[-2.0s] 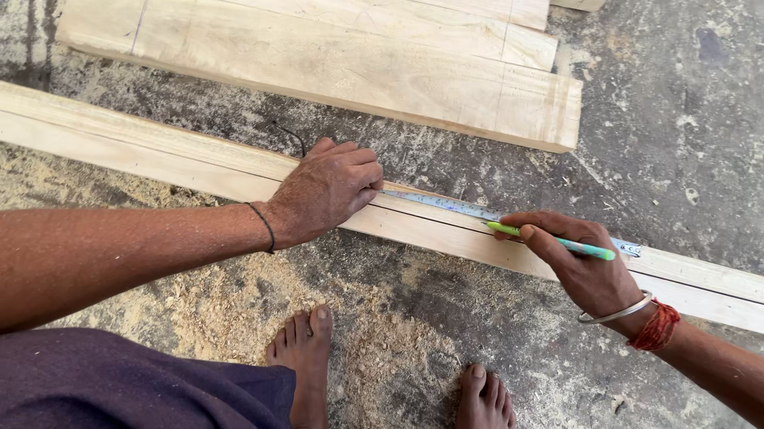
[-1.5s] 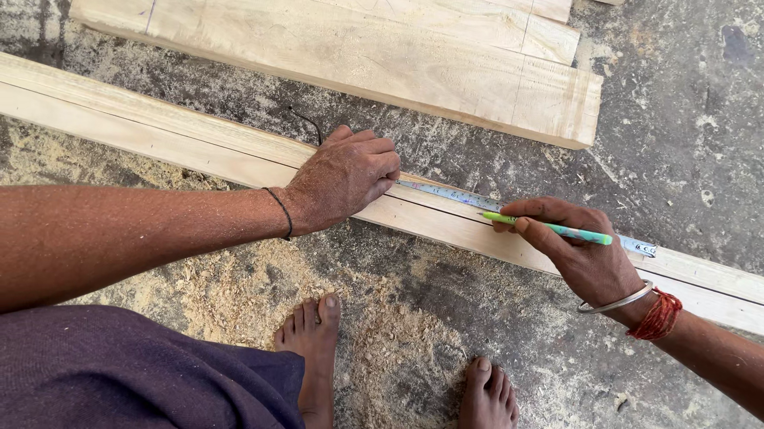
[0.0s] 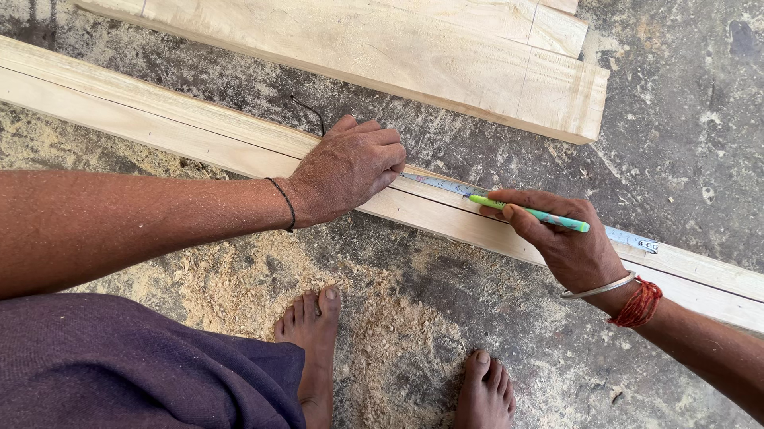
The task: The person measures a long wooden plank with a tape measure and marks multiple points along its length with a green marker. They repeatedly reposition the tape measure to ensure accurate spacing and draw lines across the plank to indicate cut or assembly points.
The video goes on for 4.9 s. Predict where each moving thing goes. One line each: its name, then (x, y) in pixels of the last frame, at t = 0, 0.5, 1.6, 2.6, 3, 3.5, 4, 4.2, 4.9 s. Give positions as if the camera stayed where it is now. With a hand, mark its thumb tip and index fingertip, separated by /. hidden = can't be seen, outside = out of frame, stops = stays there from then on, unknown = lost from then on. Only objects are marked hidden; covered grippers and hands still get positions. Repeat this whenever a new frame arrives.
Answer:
tape measure with blue and white case: (451, 187) (452, 187) (491, 171) (305, 90) (367, 134) (375, 134) (375, 138) (372, 136) (352, 135)
green marker pen: (528, 212) (528, 215) (733, 182) (680, 107) (677, 211) (620, 256) (633, 257) (627, 255) (614, 257)
left hand: (396, 175)/(390, 169) (397, 176)/(390, 170) (408, 161)/(407, 162) (197, 105)/(197, 109) (259, 127)/(252, 131) (284, 116)/(292, 125) (290, 130)/(300, 129) (283, 131)/(292, 130) (262, 121)/(270, 118)
right hand: (507, 211)/(491, 197) (508, 215)/(493, 202) (714, 145)/(663, 162) (666, 70)/(603, 105) (698, 187)/(634, 201) (605, 238)/(584, 225) (617, 238)/(597, 229) (610, 233)/(588, 226) (595, 237)/(574, 228)

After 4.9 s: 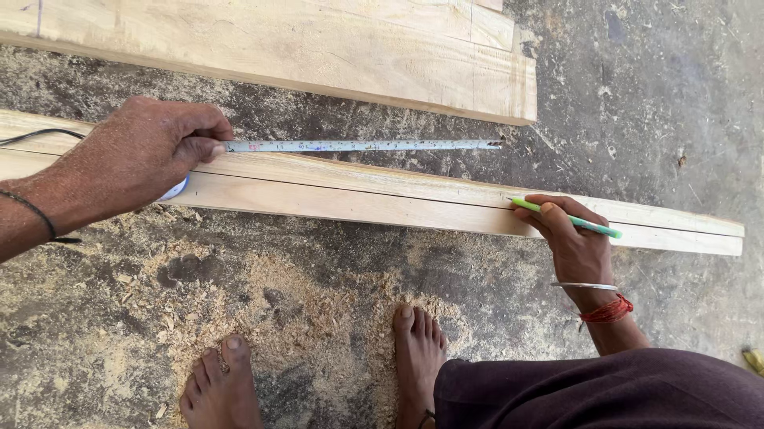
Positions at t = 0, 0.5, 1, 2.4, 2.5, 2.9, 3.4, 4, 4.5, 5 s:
tape measure with blue and white case: (313, 145) (318, 145) (315, 146) (293, 149) (293, 149) (292, 150) stops
green marker pen: (565, 217) (562, 215) (584, 212) (690, 254) (693, 257) (714, 274) (686, 245) (677, 242) stops
left hand: (213, 145)/(218, 139) (218, 144)/(221, 145) (217, 146)/(218, 141) (207, 156)/(213, 157) (208, 154)/(215, 156) (207, 154)/(216, 154) (207, 153)/(216, 154) (200, 153)/(210, 155) (201, 152)/(212, 153) (197, 155)/(203, 157)
right hand: (548, 203)/(528, 199) (545, 203)/(528, 197) (578, 198)/(552, 193) (675, 231)/(661, 227) (680, 235)/(665, 230) (707, 254)/(689, 246) (672, 227)/(655, 222) (662, 225)/(649, 220) stops

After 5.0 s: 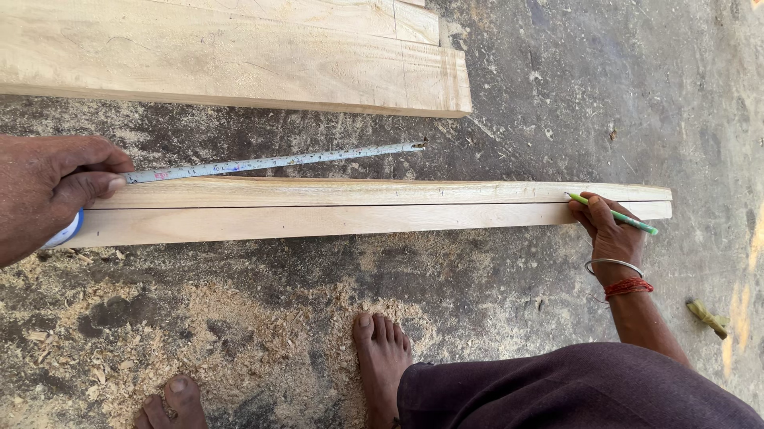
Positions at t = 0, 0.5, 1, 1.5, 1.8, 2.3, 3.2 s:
tape measure with blue and white case: (220, 168) (222, 167) (223, 167) (220, 167) (223, 167) (224, 168) (242, 169)
green marker pen: (612, 213) (615, 214) (588, 210) (585, 211) (586, 211) (584, 210) (436, 128)
right hand: (598, 198)/(586, 195) (599, 199)/(587, 195) (573, 197)/(560, 192) (567, 198)/(555, 193) (568, 198)/(557, 193) (568, 200)/(556, 194) (421, 148)/(412, 136)

